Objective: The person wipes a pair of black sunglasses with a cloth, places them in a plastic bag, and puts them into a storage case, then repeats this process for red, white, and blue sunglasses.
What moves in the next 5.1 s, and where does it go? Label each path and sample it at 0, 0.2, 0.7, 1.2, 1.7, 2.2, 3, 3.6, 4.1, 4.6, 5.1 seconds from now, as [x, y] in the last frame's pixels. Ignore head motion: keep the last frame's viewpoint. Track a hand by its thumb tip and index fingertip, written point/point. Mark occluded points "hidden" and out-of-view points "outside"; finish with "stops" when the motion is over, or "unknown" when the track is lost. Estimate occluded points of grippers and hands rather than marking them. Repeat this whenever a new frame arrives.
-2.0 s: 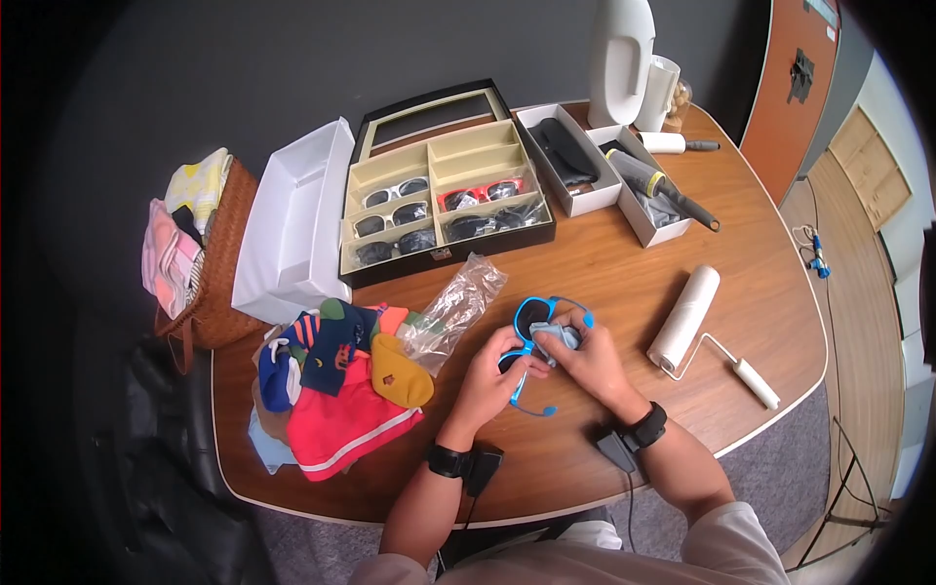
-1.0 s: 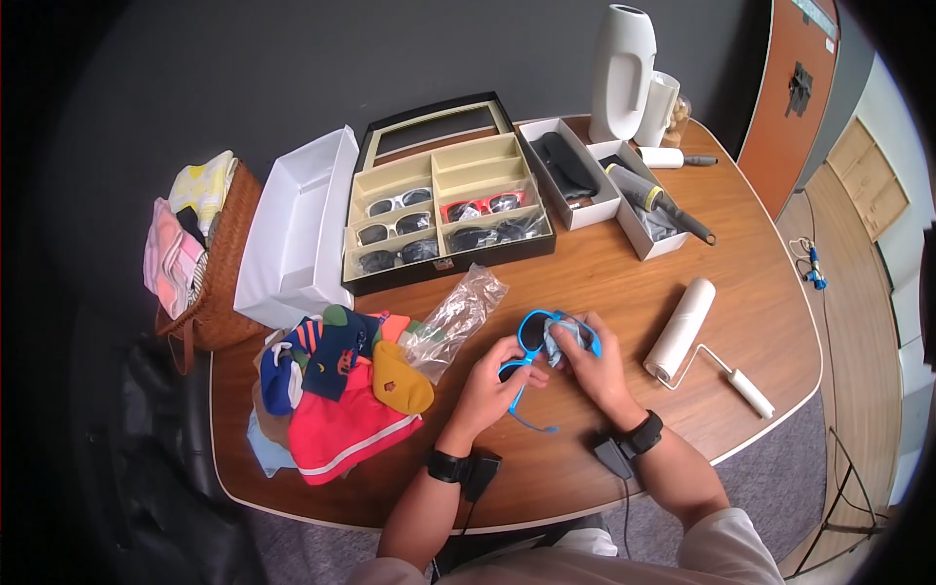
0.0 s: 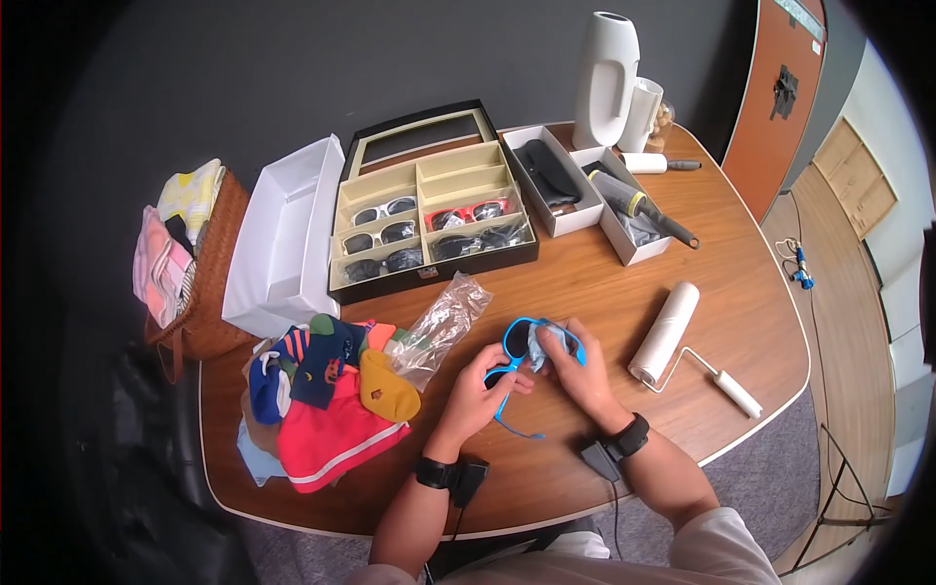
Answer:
light blue cleaning cloth: [543, 345] [542, 347] [541, 350] [537, 362] [535, 358] [541, 364] [530, 365] [536, 359] [540, 362] [543, 347] [549, 345]
right hand: [542, 331]/[544, 338] [544, 329]/[545, 340] [542, 330]/[548, 346] [525, 351]/[538, 348] [531, 340]/[539, 351] [528, 360]/[535, 346] [529, 342]/[539, 344] [530, 347]/[530, 344] [525, 352]/[537, 346] [544, 333]/[551, 323] [544, 332]/[547, 345]

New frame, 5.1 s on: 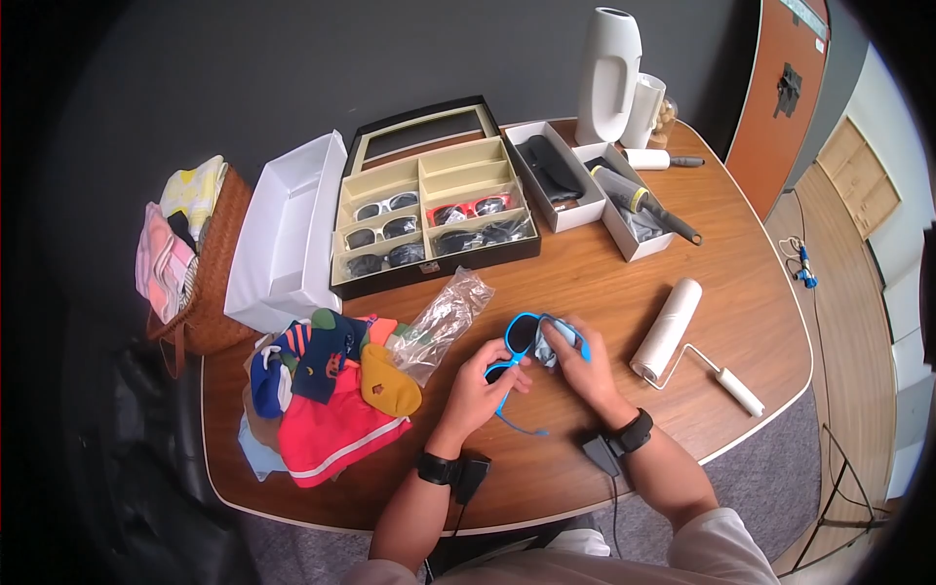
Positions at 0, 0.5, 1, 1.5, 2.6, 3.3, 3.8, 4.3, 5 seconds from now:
light blue cleaning cloth: [550, 341] [547, 344] [543, 345] [540, 357] [562, 323] [542, 346] [553, 342] [562, 336] [549, 341]
right hand: [545, 327]/[548, 340] [542, 327]/[547, 344] [537, 330]/[547, 345] [525, 353]/[537, 343] [564, 314]/[568, 313] [534, 338]/[533, 334] [549, 332]/[545, 327] [548, 334]/[541, 333] [537, 335]/[541, 327]

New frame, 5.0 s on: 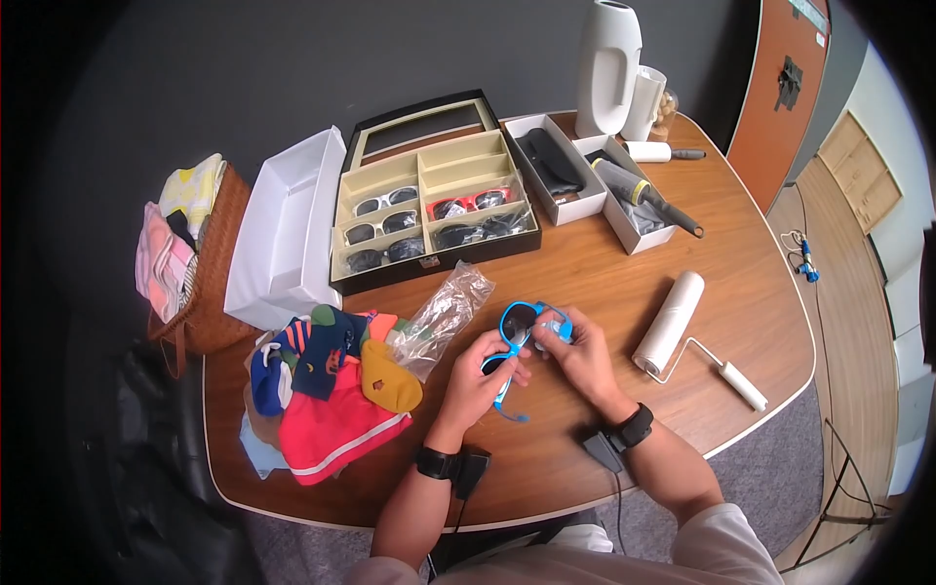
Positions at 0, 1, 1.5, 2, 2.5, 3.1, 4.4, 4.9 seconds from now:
left hand: [516, 361]/[518, 338] [516, 359]/[517, 336] [521, 367]/[528, 342] [525, 372]/[531, 342] [526, 376]/[534, 339] [523, 372]/[527, 338] [525, 375]/[532, 349] [524, 375]/[532, 352]
right hand: [538, 329]/[542, 321] [542, 326]/[543, 320] [543, 325]/[553, 314] [547, 320]/[560, 321] [546, 318]/[555, 331] [533, 332]/[538, 361] [537, 331]/[540, 347] [538, 327]/[541, 341]

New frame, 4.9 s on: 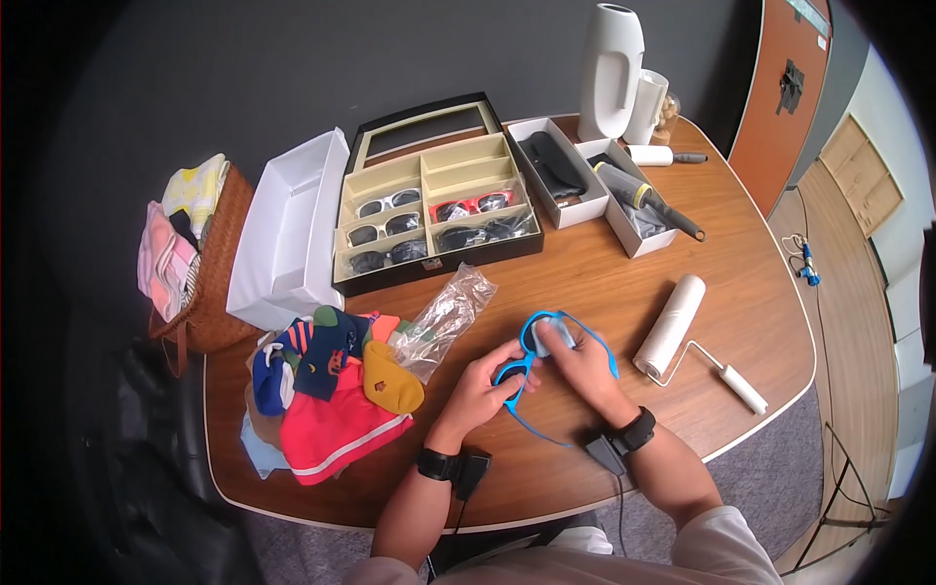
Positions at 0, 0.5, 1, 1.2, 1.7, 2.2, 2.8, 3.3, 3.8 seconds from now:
blue-framed sunglasses: [528, 357] [529, 356] [529, 357] [529, 357] [528, 356] [529, 356] [528, 357] [517, 346] [513, 343]
left hand: [526, 377]/[534, 354] [525, 377]/[534, 353] [525, 377]/[533, 355] [526, 376]/[533, 354] [525, 377]/[533, 350] [525, 376]/[534, 353] [525, 375]/[532, 346] [520, 368]/[520, 332] [518, 364]/[517, 328]
right hand: [540, 329]/[542, 344] [541, 325]/[545, 351] [538, 333]/[545, 357] [539, 330]/[545, 357] [540, 329]/[545, 357] [543, 324]/[542, 356] [536, 334]/[546, 362] [549, 323]/[549, 351] [537, 341]/[545, 312]

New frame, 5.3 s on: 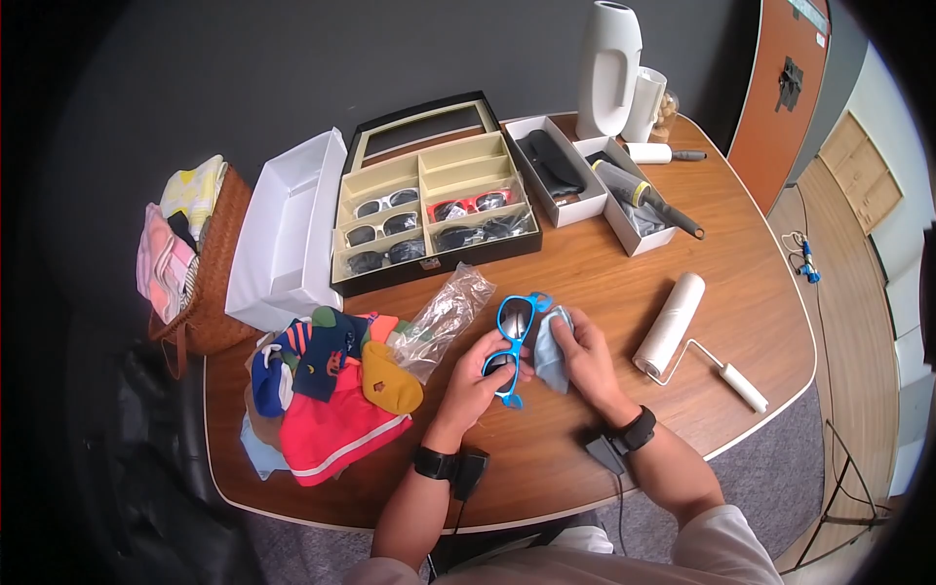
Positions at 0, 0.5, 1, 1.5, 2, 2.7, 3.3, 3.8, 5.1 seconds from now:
blue-framed sunglasses: [516, 345] [524, 352] [529, 363] [539, 337] [536, 330] [512, 332] [517, 337] [508, 343] [503, 343]
light blue cleaning cloth: [551, 351] [549, 351] [552, 347] [562, 334] [564, 324] [555, 336] [533, 349] [536, 350] [517, 367]
left hand: [517, 365]/[519, 331] [523, 369]/[527, 341] [527, 378]/[535, 357] [522, 367]/[528, 338] [521, 366]/[526, 350] [511, 356]/[506, 338] [513, 366]/[501, 344] [498, 413]/[506, 397] [496, 416]/[502, 390]
right hand: [551, 319]/[543, 314] [544, 328]/[550, 322] [539, 330]/[550, 335] [557, 317]/[557, 318] [568, 312]/[563, 287] [549, 320]/[551, 315] [529, 349]/[529, 337] [534, 344]/[537, 333] [537, 390]/[515, 366]

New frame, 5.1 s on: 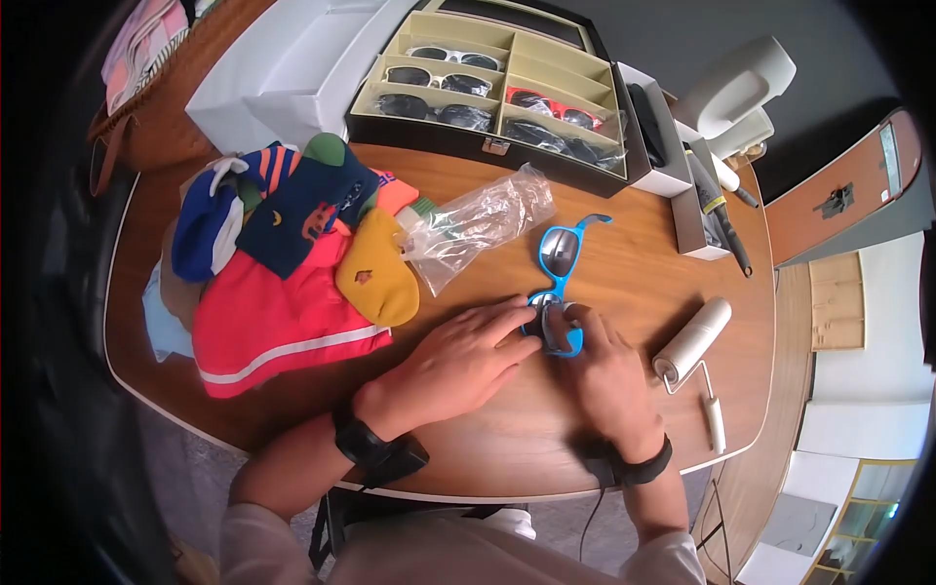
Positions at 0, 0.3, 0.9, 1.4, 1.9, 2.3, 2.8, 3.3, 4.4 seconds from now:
blue-framed sunglasses: [559, 285] [559, 286] [549, 288] [547, 304] [545, 302] [545, 301] [550, 301] [553, 297] [556, 295]
light blue cleaning cloth: [556, 319] [552, 318] [553, 312] [546, 332] [540, 319] [529, 324] [542, 334] [573, 331] [573, 333]
left hand: [513, 371]/[534, 342] [513, 368]/[526, 340] [512, 360]/[527, 338] [518, 355]/[523, 322] [521, 351]/[522, 281] [517, 349]/[520, 289] [515, 352]/[522, 305] [521, 351]/[527, 302] [524, 351]/[535, 299]
right hand: [567, 355]/[557, 317] [562, 354]/[551, 319] [554, 339]/[546, 306] [554, 351]/[545, 331] [547, 339]/[534, 316] [545, 359]/[529, 342] [551, 359]/[543, 342] [568, 343]/[559, 332] [562, 340]/[562, 325]

